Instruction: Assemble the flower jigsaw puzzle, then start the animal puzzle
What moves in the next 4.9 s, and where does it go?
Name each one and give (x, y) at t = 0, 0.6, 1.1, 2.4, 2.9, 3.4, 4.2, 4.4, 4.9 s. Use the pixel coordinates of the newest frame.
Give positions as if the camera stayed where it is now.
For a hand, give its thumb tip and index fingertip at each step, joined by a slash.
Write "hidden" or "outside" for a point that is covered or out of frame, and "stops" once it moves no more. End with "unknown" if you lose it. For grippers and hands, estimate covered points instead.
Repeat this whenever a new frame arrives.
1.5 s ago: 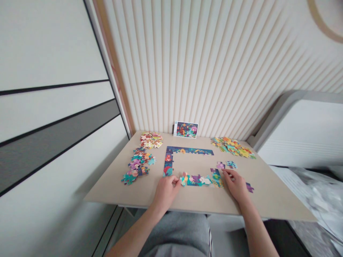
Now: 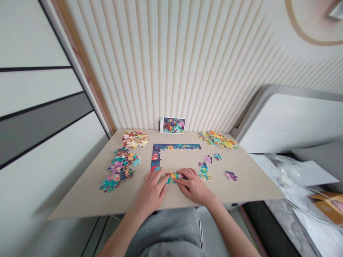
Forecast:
teal leaf puzzle piece: (218, 156) (218, 156) (218, 156) (215, 158) (189, 163) (172, 163) (163, 178) stops
left hand: (165, 184)/(171, 176) (147, 181)/(151, 173) (149, 183)/(153, 175) (149, 183)/(153, 175) (149, 182)/(153, 175) (148, 182)/(154, 175) (148, 182)/(154, 174) (151, 185)/(158, 175) (155, 190)/(163, 180)
right hand: (181, 184)/(173, 180) (229, 173)/(227, 169) (235, 175)/(233, 173) (217, 156)/(215, 150) (191, 160)/(185, 157) (175, 162)/(174, 160) (166, 173)/(169, 174) stops

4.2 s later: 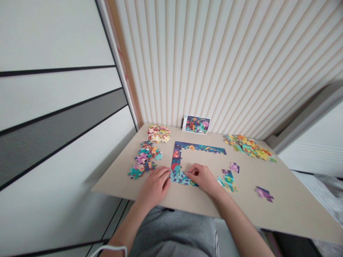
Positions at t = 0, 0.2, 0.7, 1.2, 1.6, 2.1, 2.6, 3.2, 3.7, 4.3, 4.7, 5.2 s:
left hand: (169, 179)/(174, 172) (171, 183)/(178, 174) (175, 188)/(184, 181) (172, 184)/(179, 181) (171, 183)/(178, 180) (171, 185)/(179, 180) (174, 186)/(181, 178) (176, 188)/(182, 178) (172, 184)/(178, 175) (171, 182)/(177, 172) (171, 178)/(176, 169) (192, 158)/(196, 150)
right hand: (186, 174)/(189, 175) (186, 174)/(189, 176) (186, 174)/(191, 176) (196, 184)/(191, 178) (197, 184)/(193, 181) (193, 189)/(187, 181) (191, 186)/(185, 178) (191, 185)/(185, 179) (186, 186)/(177, 178) (193, 189)/(186, 180) (235, 191)/(229, 183) (235, 164)/(229, 158)

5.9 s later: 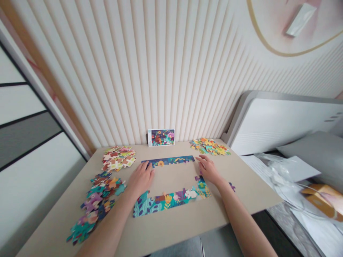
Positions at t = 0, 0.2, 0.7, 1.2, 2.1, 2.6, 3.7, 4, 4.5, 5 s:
small pink-purple puzzle piece: (203, 171) (203, 171) (203, 170) (221, 170) (218, 174) (219, 175) (192, 172) stops
larger purple puzzle piece: (232, 187) (232, 187) (232, 187) (232, 187) (232, 187) (232, 187) (232, 187) (232, 187) (216, 181) (199, 162)
right hand: (201, 163)/(196, 158) (207, 169)/(205, 165) (206, 174)/(206, 168) (224, 173)/(224, 169) (233, 192)/(230, 188) (218, 178)/(220, 174) (197, 166)/(195, 165) (218, 175)/(216, 173) (218, 183)/(219, 180) (201, 165)/(200, 158)

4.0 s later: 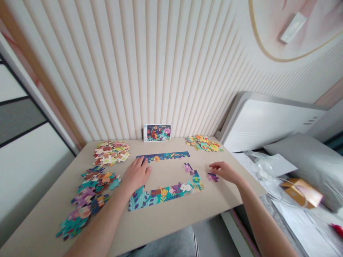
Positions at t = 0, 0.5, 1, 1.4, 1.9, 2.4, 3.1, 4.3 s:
larger purple puzzle piece: (213, 177) (210, 175) (195, 158) (193, 156) (195, 159) (191, 162) stops
left hand: (149, 167)/(147, 159) (149, 167)/(147, 159) (149, 167)/(147, 159) (150, 167)/(148, 159) (149, 167)/(147, 159) (163, 169)/(166, 163) (183, 178)/(186, 172) (182, 178)/(185, 172)
right hand: (211, 170)/(209, 168) (211, 177)/(213, 174) (196, 160)/(196, 154) (192, 156)/(194, 153) (196, 160)/(197, 158) (192, 160)/(194, 162) (195, 160)/(194, 161) (198, 160)/(193, 159)

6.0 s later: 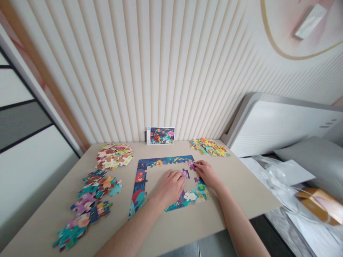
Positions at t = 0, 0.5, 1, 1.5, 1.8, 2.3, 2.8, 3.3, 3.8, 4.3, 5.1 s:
small pink-purple puzzle piece: (185, 173) (185, 174) (185, 174) (185, 176) (185, 178) (185, 178) (185, 178) (185, 178) (185, 177) (188, 174) (194, 166)
larger purple puzzle piece: (192, 166) (192, 165) (192, 167) (192, 168) (194, 169) (197, 173) (197, 175) stops
left hand: (185, 184)/(187, 179) (185, 184)/(187, 179) (184, 183)/(187, 180) (182, 184)/(186, 176) (182, 184)/(185, 177) (182, 183)/(185, 177) (182, 183)/(185, 177) (182, 184)/(185, 178) (183, 182)/(186, 173) (182, 182)/(187, 171) (203, 211)/(205, 194)
right hand: (197, 169)/(192, 165) (196, 168)/(192, 164) (194, 172)/(192, 165) (195, 172)/(192, 165) (196, 169)/(194, 163) (198, 168)/(196, 165) (199, 168)/(196, 166) (196, 171)/(195, 168) (196, 172)/(193, 168) (192, 172)/(191, 174) (198, 163)/(198, 167)

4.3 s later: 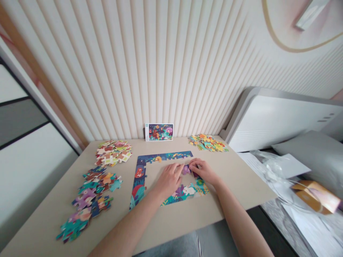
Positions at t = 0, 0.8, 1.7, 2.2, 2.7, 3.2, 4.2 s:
small pink-purple puzzle piece: (186, 169) (193, 161) stops
left hand: (181, 176)/(186, 166) (201, 204)/(203, 188) (202, 201)/(203, 187) stops
right hand: (191, 167)/(190, 169) (197, 159)/(197, 162) (195, 160)/(191, 158) (193, 160)/(189, 158) (190, 160)/(190, 159) (190, 161)/(189, 156) (189, 157)/(189, 159)

